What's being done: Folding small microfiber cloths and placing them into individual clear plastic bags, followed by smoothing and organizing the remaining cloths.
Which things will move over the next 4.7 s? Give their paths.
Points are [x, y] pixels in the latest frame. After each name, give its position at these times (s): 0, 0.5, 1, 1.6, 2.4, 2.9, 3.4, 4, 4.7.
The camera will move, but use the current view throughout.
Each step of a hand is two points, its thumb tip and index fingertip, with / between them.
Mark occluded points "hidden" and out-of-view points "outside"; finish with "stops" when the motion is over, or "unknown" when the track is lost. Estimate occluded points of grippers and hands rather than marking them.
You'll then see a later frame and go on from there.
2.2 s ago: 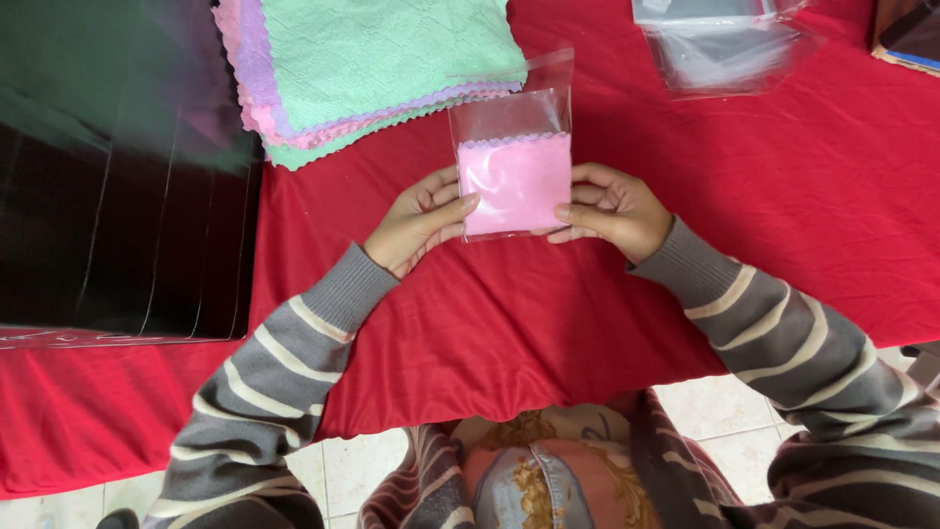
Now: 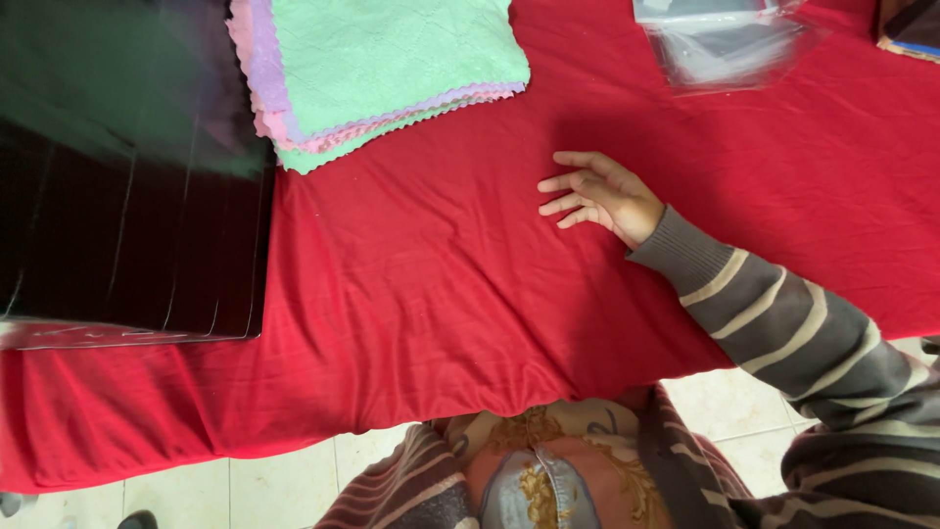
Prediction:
green and lavender two-sided cloth: [397, 53] [397, 53] [397, 53] [394, 45] [394, 29] [476, 163] [494, 170] [540, 99] [508, 209]
right hand: [577, 180]/[557, 158] [573, 189]/[557, 163] [571, 191]/[554, 169] [570, 185]/[552, 171] [569, 187]/[550, 169] [537, 222]/[573, 130] [617, 153]/[591, 166] [696, 114]/[670, 96] [622, 228]/[608, 229]

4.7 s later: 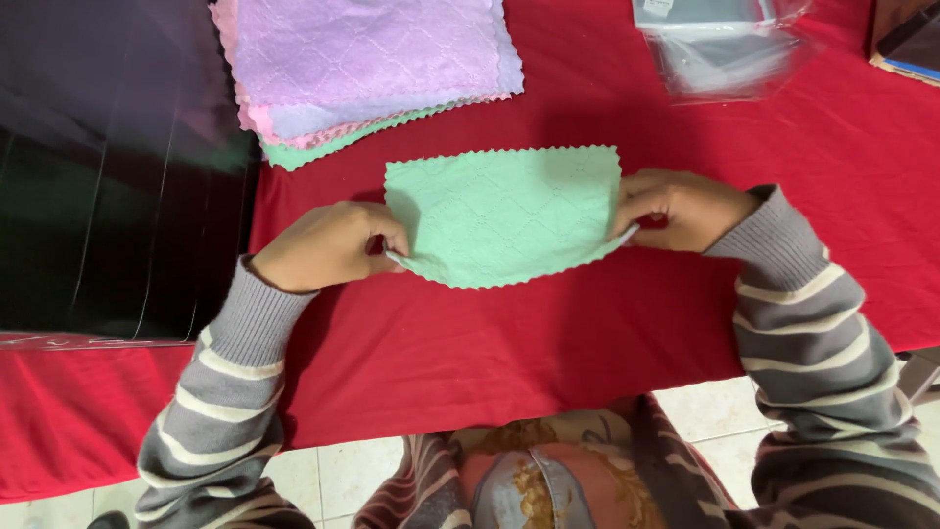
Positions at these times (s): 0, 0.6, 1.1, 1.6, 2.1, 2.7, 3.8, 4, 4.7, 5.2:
left hand: [399, 266]/[402, 258] [457, 228]/[458, 203] [507, 234]/[499, 179] [471, 205]/[450, 158] [442, 196]/[406, 148] [480, 224]/[476, 169] [515, 335]/[504, 251] [485, 343]/[472, 264] [477, 349]/[462, 276] [434, 354]/[389, 280]
right hand: [621, 239]/[606, 240] [577, 193]/[563, 173] [526, 233]/[518, 174] [563, 190]/[567, 139] [573, 189]/[585, 130] [548, 217]/[534, 164] [531, 328]/[528, 249] [566, 322]/[567, 248] [581, 328]/[579, 267] [627, 313]/[657, 260]

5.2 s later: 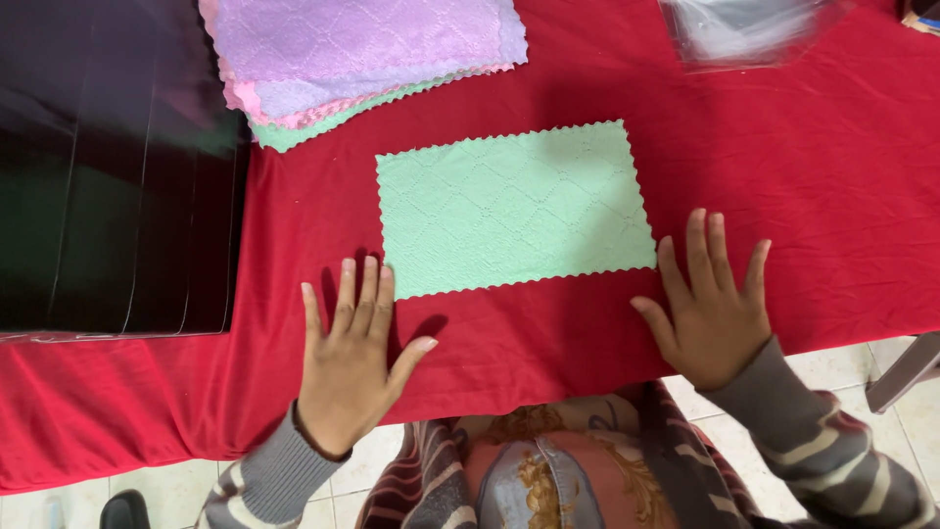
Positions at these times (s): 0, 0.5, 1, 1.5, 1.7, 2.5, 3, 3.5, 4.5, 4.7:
left hand: [434, 343]/[385, 267] [519, 266]/[497, 180] [507, 213]/[484, 153] [485, 185]/[441, 134] [511, 206]/[488, 149] [488, 189]/[449, 139] [461, 176]/[419, 130] [509, 231]/[514, 165] [453, 175]/[429, 127] [436, 165]/[394, 119]
right hand: [635, 297]/[667, 241] [570, 205]/[569, 149] [535, 202]/[528, 150] [535, 205]/[527, 149] [536, 204]/[527, 150] [537, 202]/[528, 148] [584, 167]/[603, 106] [544, 209]/[533, 144] [597, 157]/[593, 103] [615, 139]/[614, 92]

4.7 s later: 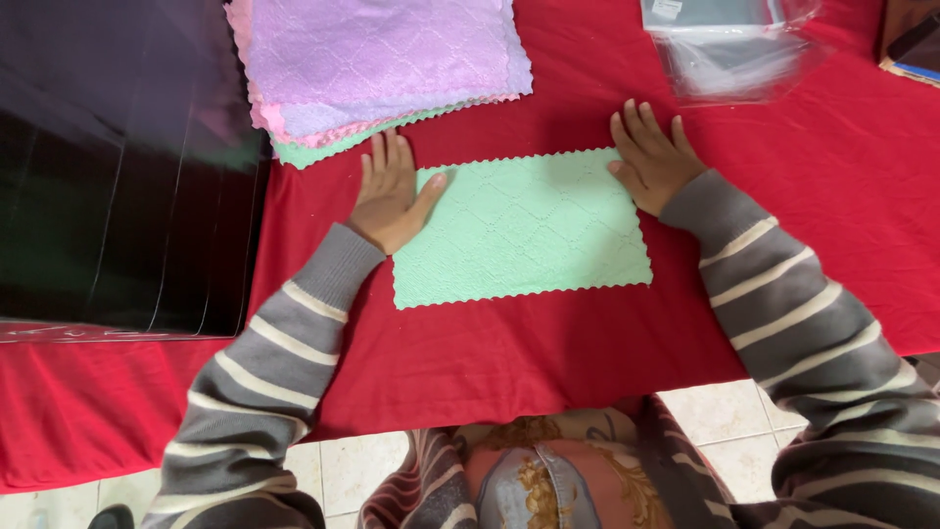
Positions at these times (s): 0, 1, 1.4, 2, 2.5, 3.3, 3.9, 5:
green and lavender two-sided cloth: [519, 226] [517, 222] [515, 106] [511, 183] [515, 208] [517, 213] [514, 208] [512, 208]
left hand: [445, 182]/[407, 140] [392, 161]/[391, 158] [377, 118]/[368, 120] [404, 245]/[404, 246] [395, 282]/[399, 280] [408, 165]/[402, 162] [394, 159]/[392, 153] [464, 186]/[438, 142]
right hand: [611, 163]/[610, 121] [627, 137]/[622, 132] [680, 72]/[685, 78] [644, 218]/[639, 221] [656, 254]/[656, 263] [613, 148]/[608, 130] [612, 137]/[610, 124] [577, 177]/[577, 127]

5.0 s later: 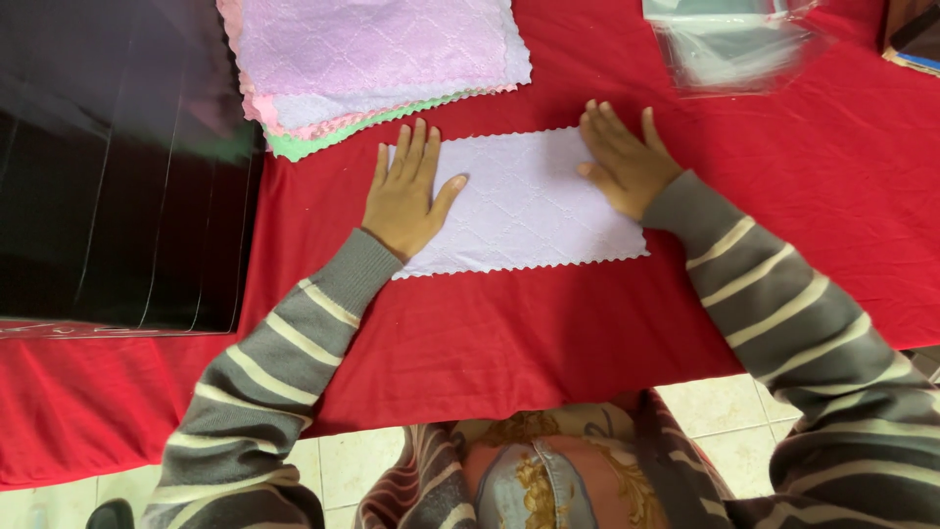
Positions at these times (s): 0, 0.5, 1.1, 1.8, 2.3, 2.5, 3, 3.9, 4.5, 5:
left hand: [463, 178]/[437, 133] [493, 202]/[466, 144] [497, 253]/[480, 179] [521, 198]/[499, 135] [466, 189]/[443, 136] [441, 192]/[411, 138] [523, 236]/[501, 178] [385, 255]/[375, 214] [369, 265]/[374, 237] [370, 264]/[376, 242]
right hand: [578, 169]/[579, 118] [554, 200]/[562, 133] [556, 232]/[553, 166] [517, 204]/[522, 139] [563, 181]/[569, 121] [595, 163]/[606, 110] [507, 234]/[502, 176] [589, 205]/[595, 146] [423, 309]/[395, 244] [439, 277]/[409, 216]

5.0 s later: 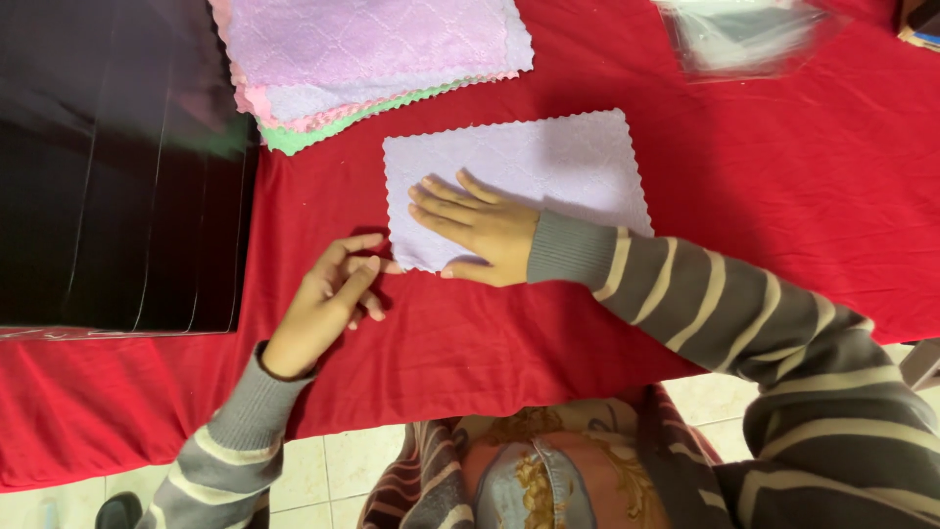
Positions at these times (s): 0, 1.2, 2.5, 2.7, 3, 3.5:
green and lavender two-sided cloth: [515, 191] [515, 191] [541, 188] [545, 189] stops
left hand: [373, 262]/[379, 238] [399, 278]/[390, 254] [506, 240]/[536, 213] [528, 241]/[514, 232] [518, 232]/[526, 230] [475, 167]/[494, 127]
right hand: [444, 273]/[411, 211] [475, 361]/[429, 281] [594, 113]/[584, 83] [592, 112]/[584, 84] [563, 134]/[546, 107] [502, 236]/[476, 186]

